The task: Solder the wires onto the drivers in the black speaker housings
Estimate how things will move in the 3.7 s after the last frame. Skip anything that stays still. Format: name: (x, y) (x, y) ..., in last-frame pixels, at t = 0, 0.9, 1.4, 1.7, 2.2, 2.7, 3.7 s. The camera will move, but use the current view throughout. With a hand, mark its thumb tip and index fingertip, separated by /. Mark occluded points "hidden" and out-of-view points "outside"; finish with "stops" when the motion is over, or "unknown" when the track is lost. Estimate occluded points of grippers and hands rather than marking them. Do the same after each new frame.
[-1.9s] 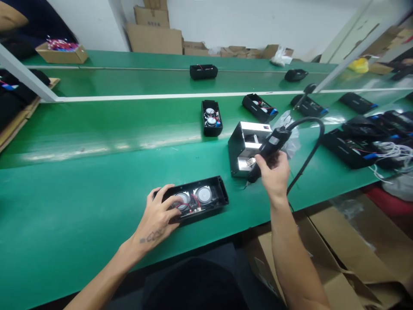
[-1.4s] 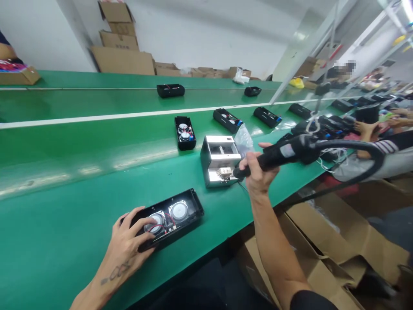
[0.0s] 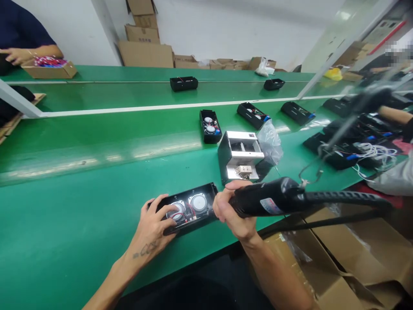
black electric screwdriver: (265, 199) (244, 211) (300, 153) (279, 156) (224, 197) (211, 196) (277, 178)
black speaker housing: (187, 208) (187, 208) (192, 204) (193, 203) (190, 205) (185, 204) (193, 192)
left hand: (173, 225)/(175, 226) (176, 226)/(177, 228) (181, 221)/(181, 223) (185, 220)/(184, 221) (189, 221)/(193, 215) (188, 220)/(192, 212) (184, 213)/(178, 210)
right hand: (219, 202)/(230, 187) (197, 215)/(207, 207) (268, 147)/(279, 146) (246, 161)/(254, 156) (181, 209)/(187, 198) (171, 212)/(176, 201) (241, 172)/(251, 165)

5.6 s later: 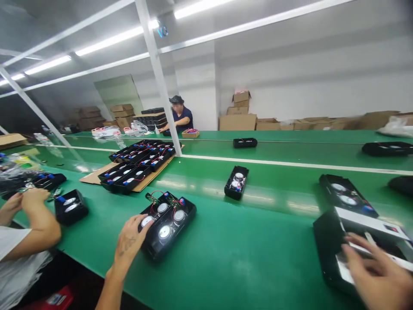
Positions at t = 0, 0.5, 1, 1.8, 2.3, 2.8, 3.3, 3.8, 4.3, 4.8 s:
black speaker housing: (171, 226) (176, 235) (214, 238) (274, 243) (274, 242) (272, 231) (275, 231) (280, 225) (272, 219) (272, 220)
black speaker housing: (154, 215) (158, 224) (194, 243) (269, 284) stops
left hand: (154, 221)/(152, 217) (166, 242)/(168, 234) (143, 248)/(140, 243) (225, 247)/(226, 244) (244, 245)/(247, 222) (246, 237)/(250, 212) (249, 238)/(254, 230) (253, 233)/(249, 224) (254, 224)/(249, 214) (254, 225)/(246, 216)

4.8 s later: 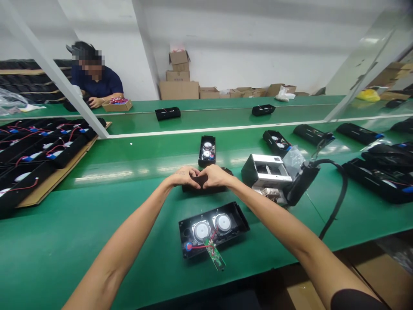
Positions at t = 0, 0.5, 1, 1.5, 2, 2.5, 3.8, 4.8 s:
left hand: (200, 189)/(193, 183) (200, 189)/(193, 183) (200, 189)/(194, 184) (201, 190)/(194, 184) (201, 194)/(196, 186) (198, 192)/(201, 180) (198, 197)/(201, 197) (199, 195)/(200, 196)
right hand: (203, 188)/(198, 180) (202, 189)/(198, 180) (202, 190)/(198, 179) (202, 190)/(199, 182) (201, 191)/(199, 185) (203, 192)/(200, 180) (286, 190)/(289, 188) (270, 175)/(278, 169)

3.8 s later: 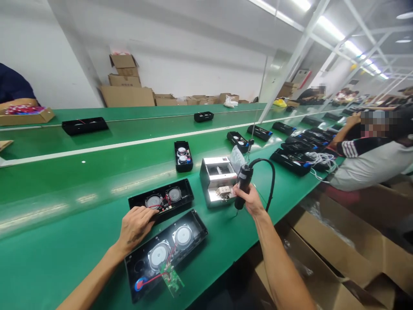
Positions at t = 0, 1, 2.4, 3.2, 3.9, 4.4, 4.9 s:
black electric screwdriver: (243, 186) (233, 180) (193, 181) (181, 181) (239, 173) (173, 182) (163, 188)
black speaker housing: (162, 201) (162, 201) (157, 199) (156, 201) (161, 200) (155, 201) (153, 200)
left hand: (154, 216)/(158, 215) (155, 214)/(157, 214) (156, 215)/(158, 214) (156, 213)/(156, 211) (154, 213)/(157, 208) stops
right hand: (232, 188)/(236, 184) (209, 180)/(217, 172) (171, 186)/(178, 181) (162, 188)/(171, 183) (219, 176)/(226, 173) (148, 187)/(157, 179) (140, 195)/(147, 188)

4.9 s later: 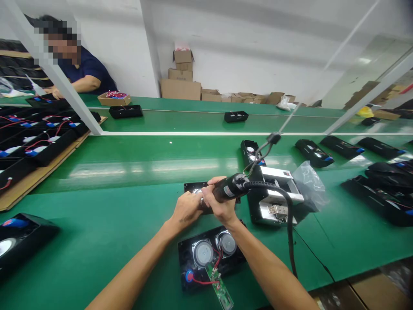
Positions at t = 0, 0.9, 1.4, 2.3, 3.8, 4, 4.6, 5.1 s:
black electric screwdriver: (226, 189) (308, 206) (309, 211) stops
black speaker housing: (208, 196) (208, 180) (212, 174) stops
black speaker housing: (214, 251) (214, 251) (214, 251) (216, 247) (208, 230) (209, 230) (213, 231) (214, 232)
left hand: (200, 206)/(202, 201) (197, 188)/(197, 179) (195, 175)/(193, 166) (200, 274)/(212, 252) (205, 245)/(204, 216) (205, 246)/(204, 217) stops
right hand: (203, 189)/(208, 184) (267, 195)/(276, 189) (283, 246)/(292, 240) (223, 269)/(207, 272) (211, 242)/(202, 231) (208, 247)/(205, 233) (206, 249)/(203, 235) (207, 249)/(204, 238)

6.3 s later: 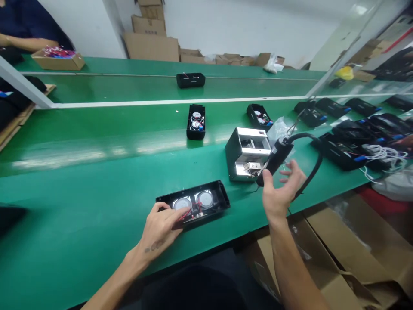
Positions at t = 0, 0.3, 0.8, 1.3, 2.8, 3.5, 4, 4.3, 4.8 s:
black electric screwdriver: (275, 161) (282, 170) (316, 156) (302, 178) (352, 159) (320, 152) (322, 132) (335, 152) (314, 172)
black speaker housing: (194, 204) (194, 207) (197, 189) (197, 190) (196, 189) (195, 188) (195, 188) (195, 188) (199, 192)
left hand: (180, 220)/(190, 210) (179, 223)/(191, 214) (188, 201)/(195, 194) (191, 202)/(195, 195) (187, 201)/(193, 194) (187, 200)/(191, 193) (186, 200)/(190, 193) (187, 201)/(192, 193) (189, 204)/(194, 197)
right hand: (266, 168)/(287, 159) (265, 165)/(275, 160) (289, 144)/(298, 145) (266, 174)/(274, 168) (310, 141)/(324, 138) (289, 146)/(297, 144) (304, 125)/(312, 123) (301, 142)/(312, 141) (273, 168)/(282, 161)

